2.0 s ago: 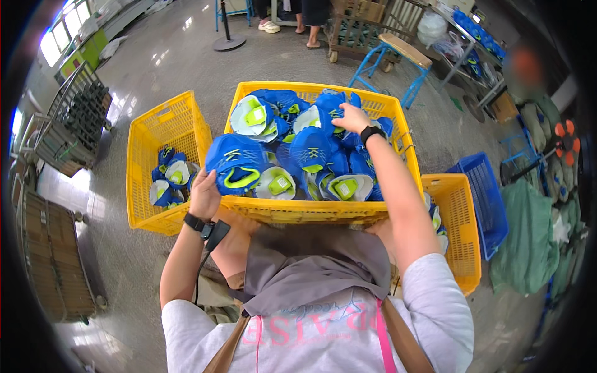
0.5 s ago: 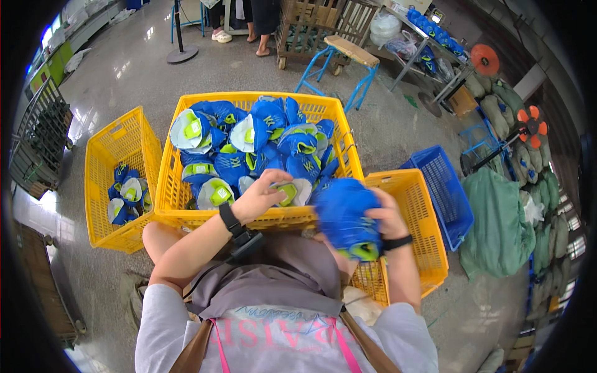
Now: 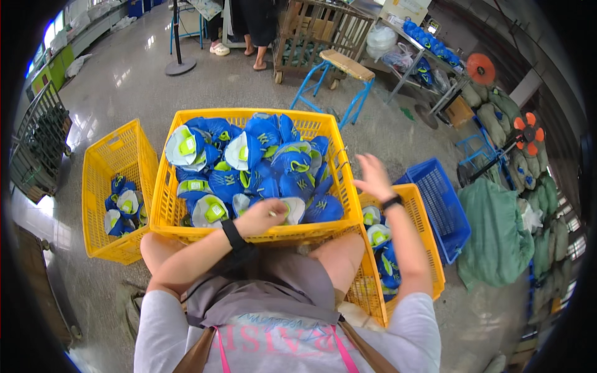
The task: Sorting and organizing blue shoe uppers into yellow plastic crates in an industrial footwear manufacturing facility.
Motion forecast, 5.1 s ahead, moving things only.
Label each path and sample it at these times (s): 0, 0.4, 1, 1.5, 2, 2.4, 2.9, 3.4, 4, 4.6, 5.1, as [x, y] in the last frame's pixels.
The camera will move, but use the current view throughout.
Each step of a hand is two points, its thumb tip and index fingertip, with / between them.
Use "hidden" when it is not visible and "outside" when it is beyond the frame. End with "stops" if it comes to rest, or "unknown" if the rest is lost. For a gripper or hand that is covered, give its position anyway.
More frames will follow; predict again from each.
blue shoe upper with green lining: [295, 161] [287, 171] [286, 206] [263, 198] [132, 169] [135, 207] stops
blue shoe upper with green lining: [290, 211] [290, 211] [290, 211] [290, 211] [290, 211] [285, 212] [292, 208] [386, 245] hidden hidden hidden
blue shoe upper with green lining: hidden hidden hidden hidden hidden hidden hidden [297, 190] [325, 197] [316, 200] [304, 178]
blue shoe upper with green lining: hidden hidden hidden hidden hidden hidden hidden hidden hidden [285, 200] [266, 183]
left hand: [283, 218]/[286, 212] [252, 247]/[254, 241] [267, 221]/[267, 184] [250, 215]/[249, 189] [133, 183]/[124, 174] [225, 198]/[223, 181] [285, 208]/[284, 197] [295, 198]/[276, 172] [282, 209]/[282, 175] [276, 211]/[279, 203] [254, 207]/[261, 193]
right hand: [354, 181]/[360, 157] [300, 170]/[292, 155] [307, 208]/[300, 188] [288, 217]/[295, 200] [283, 220]/[284, 193] [275, 194]/[289, 203] [303, 210]/[300, 182] [389, 202]/[389, 185] [335, 199]/[336, 191] [324, 186]/[318, 182] [315, 171]/[313, 163]

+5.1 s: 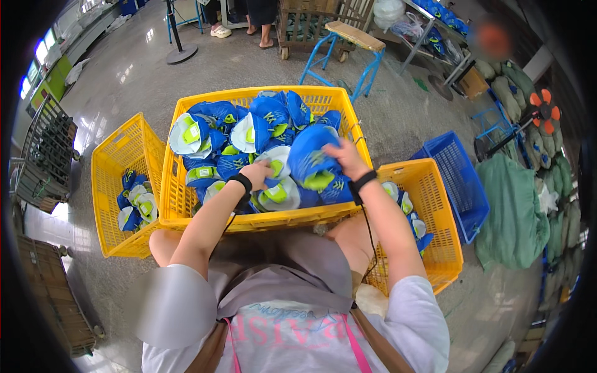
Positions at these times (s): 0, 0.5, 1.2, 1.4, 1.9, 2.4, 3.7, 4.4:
blue shoe upper with green lining: [314, 157] [308, 178] [115, 186] [129, 193] hidden hidden hidden hidden
blue shoe upper with green lining: [276, 164] [282, 199] [115, 190] [128, 200] hidden hidden hidden hidden
blue shoe upper with green lining: [188, 133] [188, 133] [188, 133] [188, 133] [245, 157] [255, 197] [139, 192] hidden
blue shoe upper with green lining: hidden hidden hidden hidden hidden hidden [208, 149] [129, 179]
left hand: [264, 190]/[271, 175] [253, 190]/[275, 180] [127, 177]/[114, 164] [198, 163]/[194, 142] [230, 147]/[239, 143] [243, 163]/[243, 165] [215, 171]/[212, 153] [179, 163]/[173, 140]
right hand: [325, 149]/[323, 141] [323, 165]/[311, 165] [308, 198]/[309, 191] [301, 205]/[299, 195] [310, 178]/[326, 139] [278, 187]/[269, 177] [302, 215]/[310, 200] [302, 210]/[309, 205]

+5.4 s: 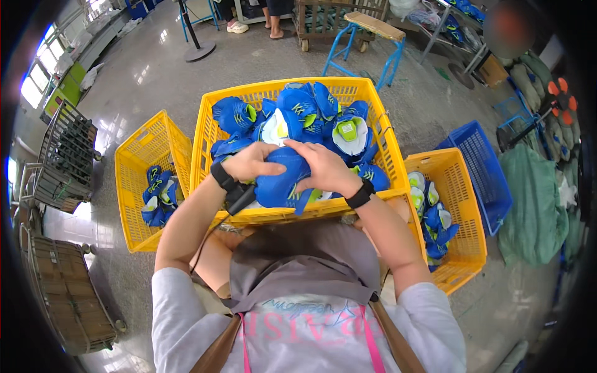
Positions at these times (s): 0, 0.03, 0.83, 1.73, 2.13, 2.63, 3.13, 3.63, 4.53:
blue shoe upper with green lining: [283, 177] [285, 178] [312, 188] [160, 208] [160, 208] [160, 208] [160, 208] [160, 208] hidden
blue shoe upper with green lining: [280, 128] [280, 128] [280, 128] [280, 128] [282, 126] [326, 183] [384, 187] [364, 184] [155, 191]
blue shoe upper with green lining: [300, 108] [300, 108] [300, 108] [300, 108] [300, 108] [300, 108] [317, 123] [317, 180] [160, 195]
left hand: [274, 170]/[282, 161] [282, 172]/[289, 164] [283, 192]/[289, 172] [278, 162]/[268, 127] [280, 137]/[284, 127] [313, 156]/[318, 148] [320, 137]/[312, 129] [301, 159]/[305, 141] [148, 177]/[133, 169]
right hand: [300, 189]/[297, 138] [300, 192]/[294, 145] [336, 189]/[330, 178] [363, 204]/[368, 180] [371, 207]/[380, 179] [338, 179]/[340, 165] [406, 194]/[400, 184] [382, 178]/[368, 169] [337, 211]/[333, 198]

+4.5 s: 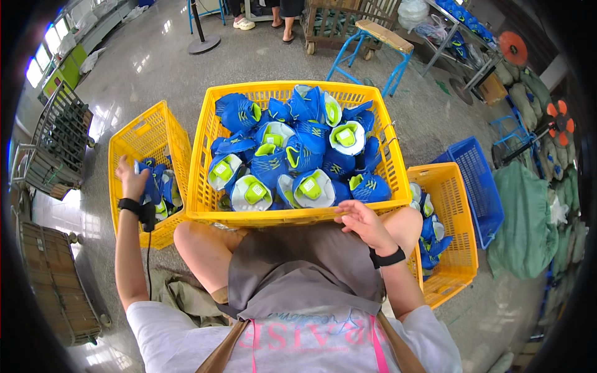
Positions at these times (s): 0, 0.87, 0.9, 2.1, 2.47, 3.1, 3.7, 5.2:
blue shoe upper with green lining: [154, 182] [167, 172] [167, 172] hidden hidden hidden hidden hidden
blue shoe upper with green lining: [159, 186] [171, 188] [171, 188] hidden hidden hidden hidden hidden
blue shoe upper with green lining: hidden [341, 191] [348, 188] [448, 227] [448, 227] hidden hidden hidden
blue shoe upper with green lining: [304, 152] [304, 152] [304, 152] [315, 137] [367, 183] [441, 240] [441, 240] hidden
blue shoe upper with green lining: hidden hidden hidden hidden hidden [341, 167] [372, 205] [249, 181]
blue shoe upper with green lining: hidden hidden hidden hidden hidden hidden [299, 179] [245, 179]
left hand: [146, 166]/[131, 156] [309, 190]/[302, 168] [307, 184]/[302, 169] [302, 137]/[309, 133] [358, 168]/[368, 148] [312, 178]/[329, 169] [288, 169]/[291, 158] [235, 201]/[243, 192]
right hand: [344, 218]/[340, 205] [344, 201]/[347, 183] [352, 201]/[355, 184] [469, 219]/[483, 213] [390, 193]/[397, 163] [382, 200]/[390, 165] [389, 199]/[389, 182] [354, 130]/[354, 128]

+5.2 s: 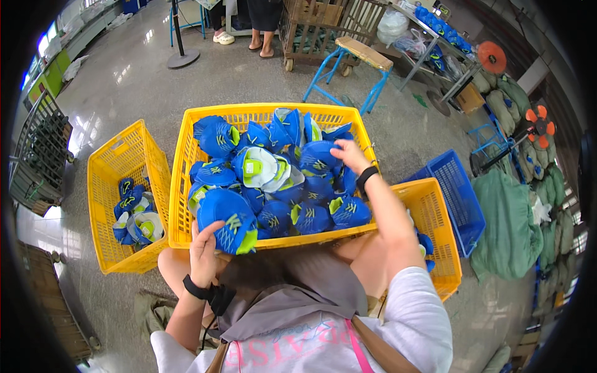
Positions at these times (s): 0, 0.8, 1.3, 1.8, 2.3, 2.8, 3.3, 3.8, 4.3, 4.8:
blue shoe upper with green lining: [227, 219] [110, 214] [128, 223] hidden hidden hidden hidden hidden hidden hidden
blue shoe upper with green lining: [222, 213] [107, 210] hidden hidden hidden hidden hidden hidden hidden hidden
blue shoe upper with green lining: [320, 157] [442, 212] hidden hidden hidden hidden hidden hidden hidden hidden
blue shoe upper with green lining: [256, 167] [256, 167] [256, 167] [246, 177] [261, 233] [229, 224] [231, 218] [252, 226] [192, 213] [215, 225]
blue shoe upper with green lining: [277, 173] [277, 173] [268, 171] [260, 169] [275, 188] [304, 170] [288, 188] [288, 188] [288, 188] [282, 182]
left hand: [214, 235]/[221, 225] [112, 218]/[107, 206] [251, 239]/[251, 217] [263, 237]/[263, 222] [240, 202]/[243, 174] [206, 219]/[191, 203] [221, 231]/[218, 213] [235, 233]/[236, 216] [178, 225]/[175, 211] [201, 244]/[203, 235]
right hand: [328, 153]/[327, 150] [430, 185]/[431, 180] [250, 175]/[266, 150] [256, 175]/[263, 167] [294, 216]/[288, 214] [315, 226]/[318, 218] [281, 252]/[272, 249] [339, 220]/[330, 207] [450, 202]/[457, 194] [275, 185]/[274, 184]

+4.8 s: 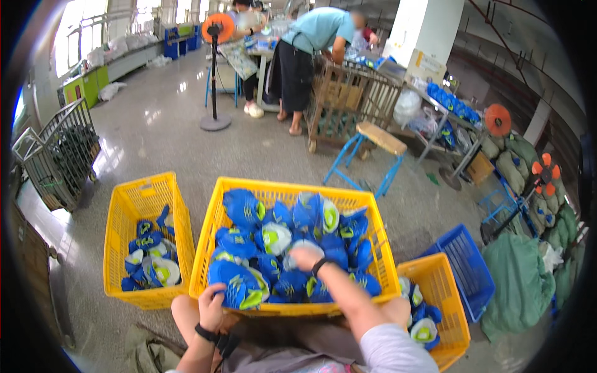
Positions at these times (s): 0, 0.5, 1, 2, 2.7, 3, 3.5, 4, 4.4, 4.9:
blue shoe upper with green lining: [238, 283] [248, 269] [275, 263] [262, 253] [136, 250] stops
blue shoe upper with green lining: [304, 255] [315, 238] [289, 298] [273, 283] hidden hidden hidden hidden hidden hidden
blue shoe upper with green lining: [307, 211] [307, 211] [307, 211] [307, 211] [313, 215] [316, 217] [314, 236] [299, 281] [294, 260] [277, 250]
blue shoe upper with green lining: [329, 215] [329, 215] [329, 215] [329, 215] [329, 215] [333, 217] [315, 252] [308, 292] [341, 297] [325, 255]
left hand: [221, 296]/[225, 289] [247, 287]/[250, 275] [265, 267]/[274, 259] [259, 278]/[254, 267] [162, 289]/[152, 267] [167, 305]/[157, 290] [275, 274]/[272, 258] [278, 261]/[275, 246] [258, 271]/[255, 259] [263, 249]/[269, 238]
right hand: [295, 257]/[294, 256] [333, 234]/[329, 224] [308, 274]/[302, 267] [311, 265]/[307, 253] [286, 205]/[304, 188] [305, 216]/[310, 205] [328, 241]/[331, 226] [315, 292]/[308, 269] [342, 267]/[347, 275] [341, 242]/[332, 241]

